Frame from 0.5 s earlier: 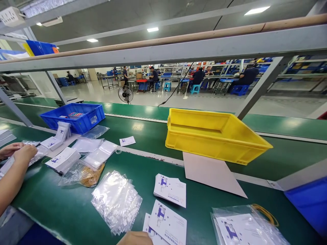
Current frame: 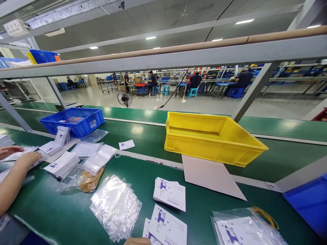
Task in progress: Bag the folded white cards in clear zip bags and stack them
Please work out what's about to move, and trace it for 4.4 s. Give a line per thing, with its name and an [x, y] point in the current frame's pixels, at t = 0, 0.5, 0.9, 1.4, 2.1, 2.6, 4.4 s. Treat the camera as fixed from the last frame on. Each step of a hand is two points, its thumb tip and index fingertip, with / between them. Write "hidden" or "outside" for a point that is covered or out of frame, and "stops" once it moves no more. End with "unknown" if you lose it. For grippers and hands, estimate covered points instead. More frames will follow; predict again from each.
folded white card: hidden outside [220, 211] stops
clear zip bag: hidden outside [224, 214] stops
folded white card: hidden [173, 223] [173, 230] [181, 238] outside outside outside
clear zip bag: hidden hidden hidden hidden [125, 192] [154, 222] [142, 238]

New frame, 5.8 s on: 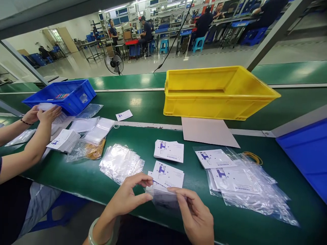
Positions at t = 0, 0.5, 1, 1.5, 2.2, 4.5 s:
stack of bagged white cards: [246, 186] [246, 186] [246, 186] [246, 186] [250, 183] [201, 112]
folded white card: [165, 196] [158, 196] [164, 196] [178, 200] hidden hidden
clear zip bag: [163, 194] [157, 194] [164, 195] [178, 199] hidden hidden
left hand: [153, 195]/[155, 182] [151, 181]/[153, 189] [160, 197]/[159, 196] [177, 198]/[179, 207] [234, 174]/[217, 151] unknown
right hand: [177, 194]/[171, 192] [168, 201]/[162, 195] [176, 198]/[170, 198] [185, 203]/[177, 206] [272, 218]/[269, 208] [215, 109]/[215, 108]

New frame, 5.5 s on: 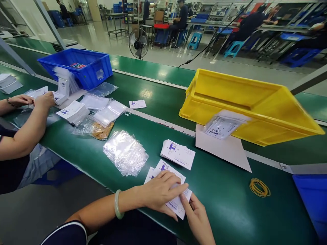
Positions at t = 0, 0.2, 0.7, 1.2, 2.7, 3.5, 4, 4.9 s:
folded white card: [176, 195] [182, 194] [163, 192] [160, 203] [181, 220] [180, 213] [189, 217] [253, 221]
clear zip bag: hidden hidden [128, 150] [159, 172] [169, 186] [185, 211] [190, 216] [246, 213]
left hand: [178, 216]/[185, 184] [148, 167]/[144, 157] [133, 164]/[133, 169] [156, 191]/[155, 196] [155, 186]/[155, 195] [160, 187]/[162, 167] [165, 201]/[163, 208] [174, 199]/[184, 173]
right hand: [181, 193]/[175, 189] [188, 193]/[183, 187] [171, 192]/[166, 189] [161, 191]/[158, 199] [186, 222]/[177, 205] [181, 203]/[173, 198] [184, 211]/[172, 207] [239, 199]/[236, 195]

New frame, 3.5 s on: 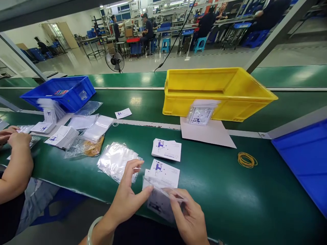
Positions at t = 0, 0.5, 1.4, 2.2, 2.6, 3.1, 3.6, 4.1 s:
folded white card: [162, 202] [162, 201] [216, 185] stops
clear zip bag: [162, 197] [162, 199] [211, 184] stops
folded white card: hidden [165, 173] [168, 176] [173, 185] [155, 190] [152, 199] [154, 202] [157, 203]
clear zip bag: hidden hidden hidden [119, 160] [123, 163] [148, 175] [149, 173] [152, 174]
left hand: [149, 185]/[146, 166] [154, 197]/[154, 204] [173, 194]/[176, 167] [126, 172]/[126, 173] [123, 171]/[126, 175] [151, 192]/[145, 198] [153, 194]/[146, 199] [149, 187]/[149, 197]
right hand: [170, 195]/[162, 192] [173, 200]/[162, 201] [224, 176]/[224, 173] [182, 180]/[181, 179] [165, 186]/[161, 185] [153, 187]/[152, 196] [153, 189]/[151, 197] [155, 188]/[153, 198]

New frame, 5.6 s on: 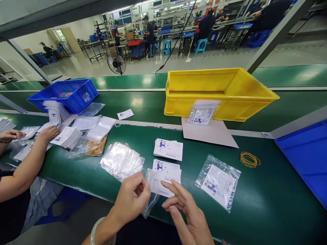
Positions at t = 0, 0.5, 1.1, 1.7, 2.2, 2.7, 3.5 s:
folded white card: [161, 187] [162, 197] [161, 204] [209, 207] [220, 178] stops
clear zip bag: [154, 191] [160, 192] [161, 202] [206, 199] [219, 176] stops
folded white card: hidden hidden [168, 172] [168, 172] [170, 175] [176, 183] [155, 189]
left hand: [147, 183]/[144, 194] [148, 186]/[146, 170] [156, 200]/[157, 208] [182, 209]/[177, 177] [178, 192]/[183, 168] [132, 167]/[129, 166] [126, 168]/[129, 173]
right hand: [171, 202]/[168, 179] [168, 197]/[160, 194] [166, 202]/[159, 207] [218, 177]/[214, 186] [201, 176]/[198, 174] [186, 178]/[183, 177] [163, 182]/[158, 181]

